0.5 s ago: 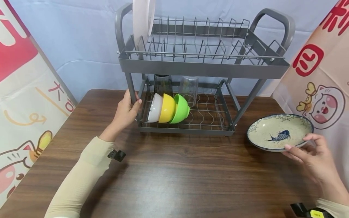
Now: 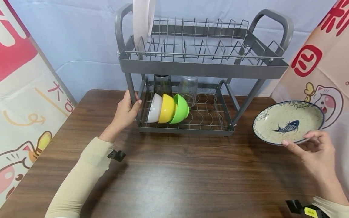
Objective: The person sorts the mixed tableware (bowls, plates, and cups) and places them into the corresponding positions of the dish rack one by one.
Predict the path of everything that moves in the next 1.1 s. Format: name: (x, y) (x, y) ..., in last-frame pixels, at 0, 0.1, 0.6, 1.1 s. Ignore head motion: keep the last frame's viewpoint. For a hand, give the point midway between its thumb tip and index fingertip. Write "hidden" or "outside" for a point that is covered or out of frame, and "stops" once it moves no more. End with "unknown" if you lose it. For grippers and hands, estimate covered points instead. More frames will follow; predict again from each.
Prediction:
cream ceramic dish with blue fish pattern: (288, 122) (290, 122) (300, 115) (310, 104)
right hand: (298, 141) (298, 140) (301, 139) (305, 131)

